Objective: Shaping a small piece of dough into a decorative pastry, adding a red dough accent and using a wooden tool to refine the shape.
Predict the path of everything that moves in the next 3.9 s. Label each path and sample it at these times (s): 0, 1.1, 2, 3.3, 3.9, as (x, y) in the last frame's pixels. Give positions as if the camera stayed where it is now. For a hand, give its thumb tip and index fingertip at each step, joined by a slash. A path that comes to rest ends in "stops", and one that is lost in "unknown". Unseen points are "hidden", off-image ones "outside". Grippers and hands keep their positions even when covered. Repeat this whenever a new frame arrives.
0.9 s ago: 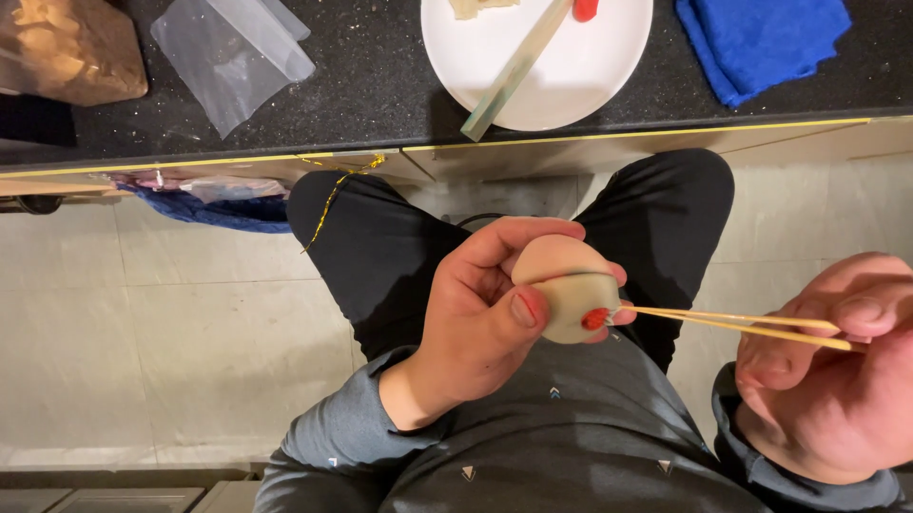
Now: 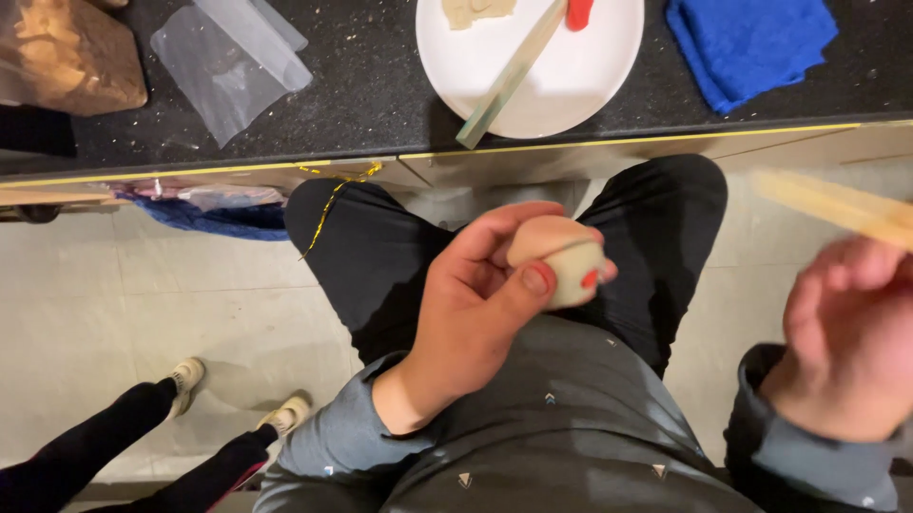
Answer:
round dough pastry with red accent: (556, 262) (560, 210) (597, 268) (592, 271) (564, 255)
wooden tweezer-like sticks: (845, 208) (855, 176) (745, 341) (742, 342) (729, 313)
left hand: (542, 271)/(559, 217) (542, 207)/(574, 164) (562, 245)/(621, 213) (557, 246)/(619, 223) (526, 245)/(579, 198)
right hand: outside/(896, 229) (889, 167)/(838, 178) (911, 417)/(879, 404) outside/(879, 406) (880, 319)/(861, 335)

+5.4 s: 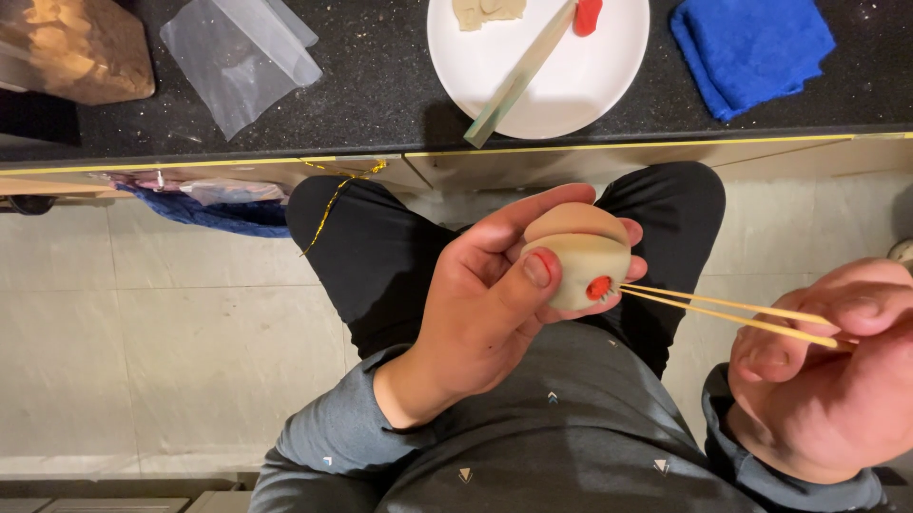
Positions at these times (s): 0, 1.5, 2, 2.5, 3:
right hand: (909, 331)/(852, 317) (908, 323)/(852, 321) (907, 327)/(853, 327) (908, 330)/(851, 334) (910, 343)/(851, 347)

